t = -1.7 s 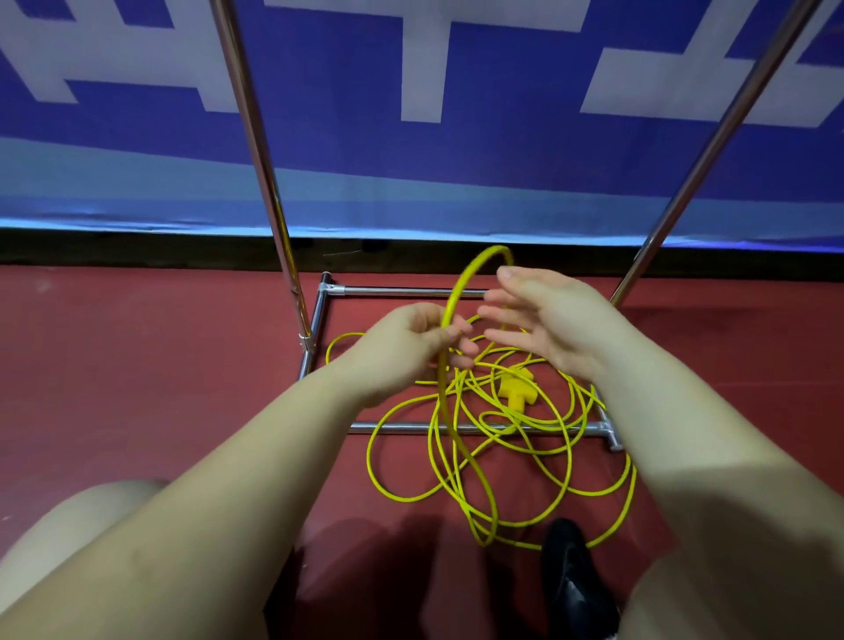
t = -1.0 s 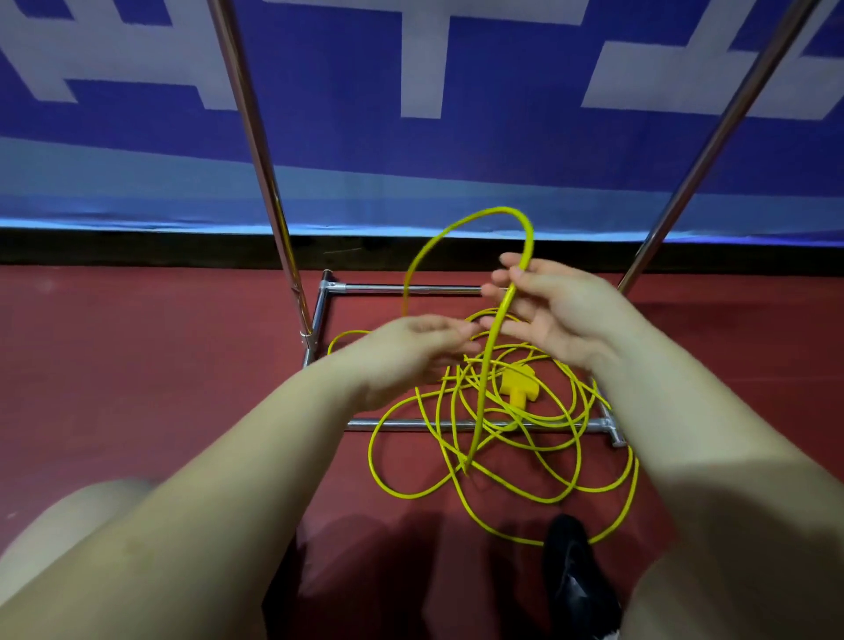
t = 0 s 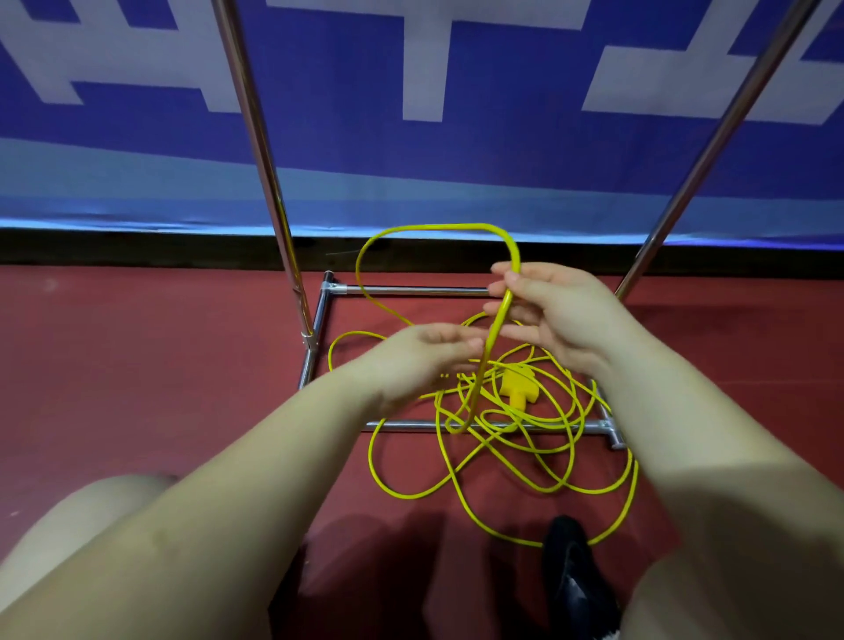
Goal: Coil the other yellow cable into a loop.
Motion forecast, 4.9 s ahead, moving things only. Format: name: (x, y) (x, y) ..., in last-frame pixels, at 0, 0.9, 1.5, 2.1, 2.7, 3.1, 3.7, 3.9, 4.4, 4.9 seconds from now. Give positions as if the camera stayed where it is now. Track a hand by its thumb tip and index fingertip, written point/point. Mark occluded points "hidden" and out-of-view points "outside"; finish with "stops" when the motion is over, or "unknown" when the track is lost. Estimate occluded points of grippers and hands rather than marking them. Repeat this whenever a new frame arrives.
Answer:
yellow extension cable: (477, 393) (466, 387) (468, 396) (475, 401) (469, 411) (476, 397) (478, 393) (475, 391) stops
left hand: (481, 345)/(498, 338) (423, 268)/(445, 259) (426, 274)/(443, 270) (489, 330)/(509, 348) (419, 261)/(440, 266) (490, 347)/(507, 345) (434, 272)/(441, 255) (482, 335)/(494, 324) (443, 270)/(452, 261) (496, 358)/(512, 355)
right hand: (501, 272)/(488, 265) (466, 293)/(465, 285) (470, 291)/(470, 296) (541, 259)/(539, 262) (444, 372)/(436, 372) (527, 265)/(517, 257) (470, 334)/(457, 330) (507, 274)/(494, 265) (464, 337)/(458, 320) (510, 266)/(500, 260)

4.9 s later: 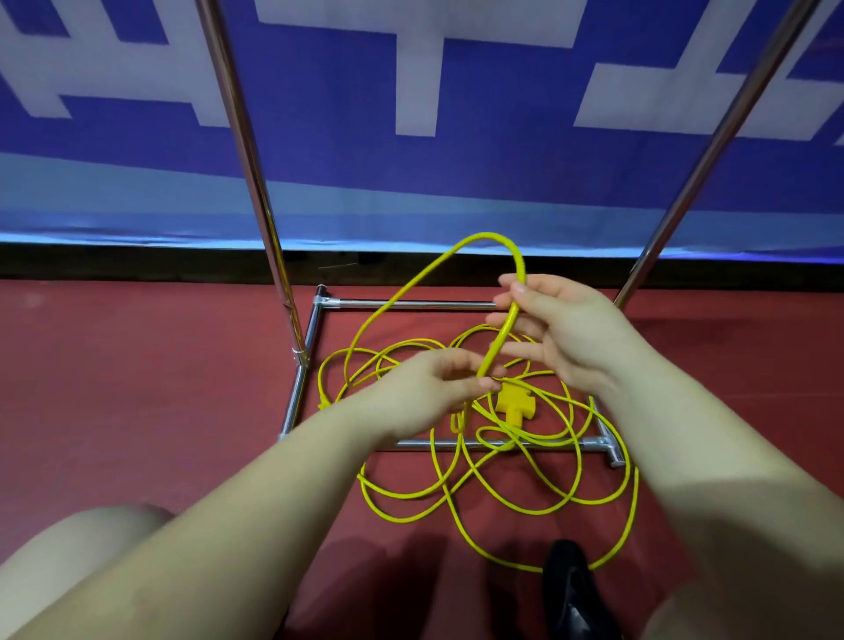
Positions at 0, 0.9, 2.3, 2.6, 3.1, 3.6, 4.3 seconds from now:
yellow extension cable: (470, 409) (475, 407) (469, 416) (467, 417) (471, 417) (481, 422) (470, 427)
left hand: (492, 379)/(508, 375) (477, 349)/(499, 344) (441, 306)/(447, 299) (438, 300)/(444, 282) (476, 344)/(493, 338) (452, 305)/(470, 304) (414, 282)/(427, 287)
right hand: (505, 283)/(494, 277) (506, 284)/(502, 279) (456, 367)/(451, 355) (481, 331)/(471, 325) (494, 282)/(485, 285) (481, 311)/(477, 312) (450, 364)/(441, 352)

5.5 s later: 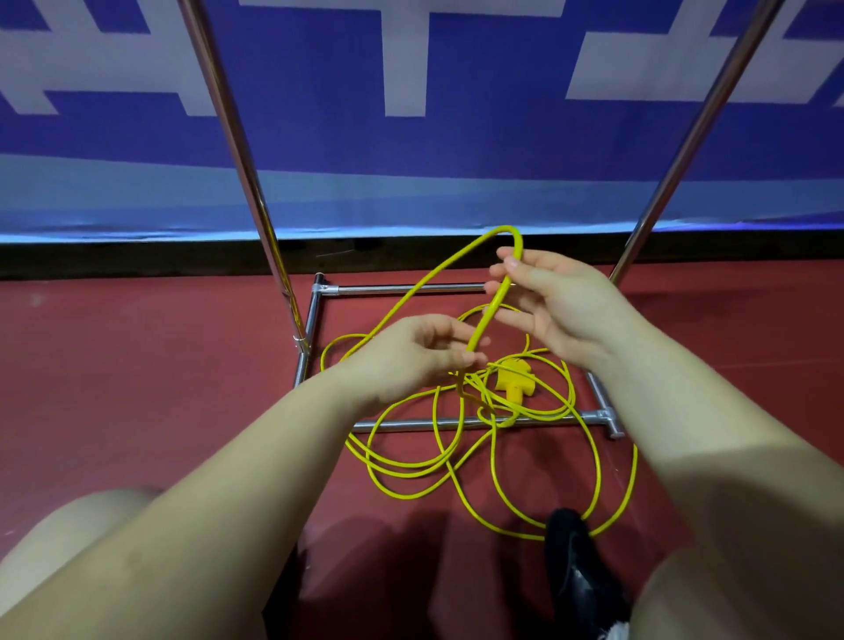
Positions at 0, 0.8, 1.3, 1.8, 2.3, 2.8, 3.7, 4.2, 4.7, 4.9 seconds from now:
left hand: (474, 353)/(488, 347) (463, 325)/(477, 310) (442, 288)/(447, 287) (423, 265)/(436, 263) (439, 290)/(455, 288) (459, 324)/(475, 312) (467, 329)/(482, 338) (405, 250)/(428, 260) (464, 345)/(483, 348) (432, 294)/(451, 292)
right hand: (500, 259)/(490, 247) (501, 257)/(499, 252) (459, 293)/(460, 279) (460, 294)/(465, 287) (463, 290)/(460, 293) (462, 290)/(453, 286) (469, 276)/(465, 273) (440, 350)/(432, 344) (483, 270)/(473, 261) (456, 291)/(451, 296)

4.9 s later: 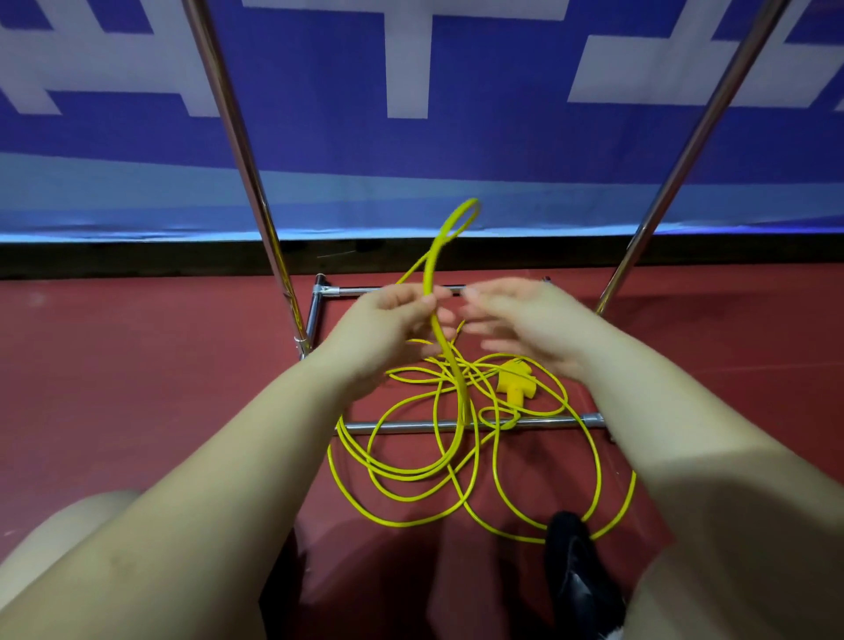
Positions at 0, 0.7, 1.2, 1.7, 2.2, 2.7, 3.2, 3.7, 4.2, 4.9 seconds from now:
left hand: (435, 297)/(454, 295) (463, 334)/(486, 338) (409, 265)/(421, 257) (455, 316)/(473, 317) (428, 279)/(445, 268) (434, 280)/(444, 286) (443, 295)/(462, 289) (446, 306)/(458, 302) (448, 301)/(459, 289) (413, 264)/(419, 263)
right hand: (459, 293)/(455, 298) (488, 263)/(484, 261) (438, 350)/(436, 345) (502, 240)/(487, 243) (463, 294)/(457, 296) (444, 321)/(437, 323) (479, 272)/(478, 273) (464, 286)/(462, 283) (470, 283)/(460, 275) (440, 347)/(446, 336)

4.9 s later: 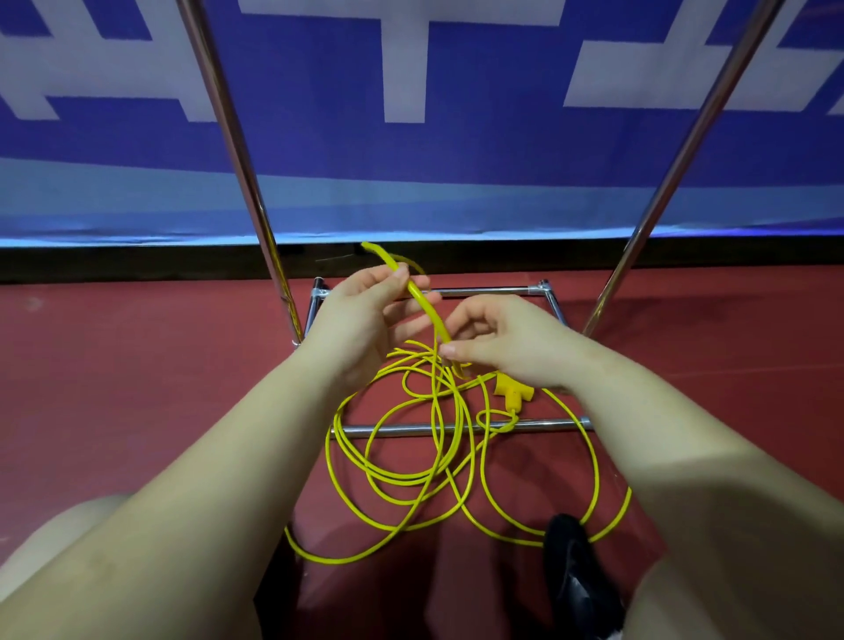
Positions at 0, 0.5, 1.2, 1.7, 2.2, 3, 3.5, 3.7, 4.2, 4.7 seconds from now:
left hand: (409, 268)/(415, 267) (460, 321)/(474, 321) (476, 331)/(487, 331) (399, 260)/(412, 259) (461, 345)/(478, 341) (472, 355)/(489, 350) (404, 268)/(417, 261) (427, 283)/(440, 270) (433, 301)/(446, 295) (412, 273)/(426, 274)
right hand: (436, 350)/(441, 339) (495, 246)/(478, 253) (481, 258)/(477, 267) (443, 361)/(439, 358) (497, 257)/(488, 265) (500, 262)/(496, 264) (443, 365)/(442, 359) (455, 310)/(450, 307) (459, 314)/(455, 307) (447, 340)/(444, 341)

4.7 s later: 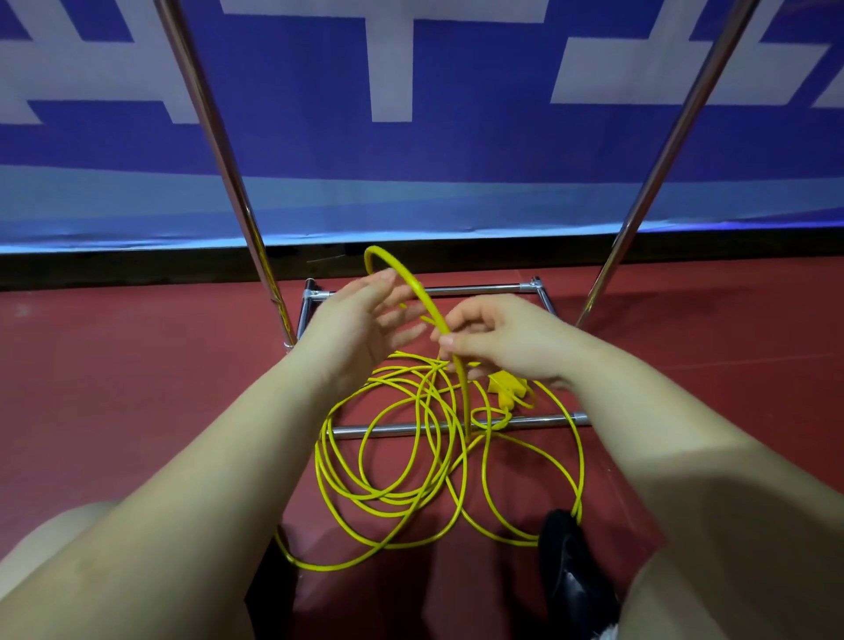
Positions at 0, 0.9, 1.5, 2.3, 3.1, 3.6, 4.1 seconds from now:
left hand: (398, 273)/(411, 273) (377, 263)/(387, 262) (458, 354)/(466, 349) (466, 361)/(484, 355) (413, 285)/(431, 283) (434, 306)/(446, 308) (439, 313)/(453, 306)
right hand: (434, 339)/(430, 340) (424, 371)/(419, 362) (495, 252)/(481, 255) (480, 259)/(478, 256) (432, 318)/(435, 318) (450, 294)/(448, 293) (465, 276)/(456, 275)

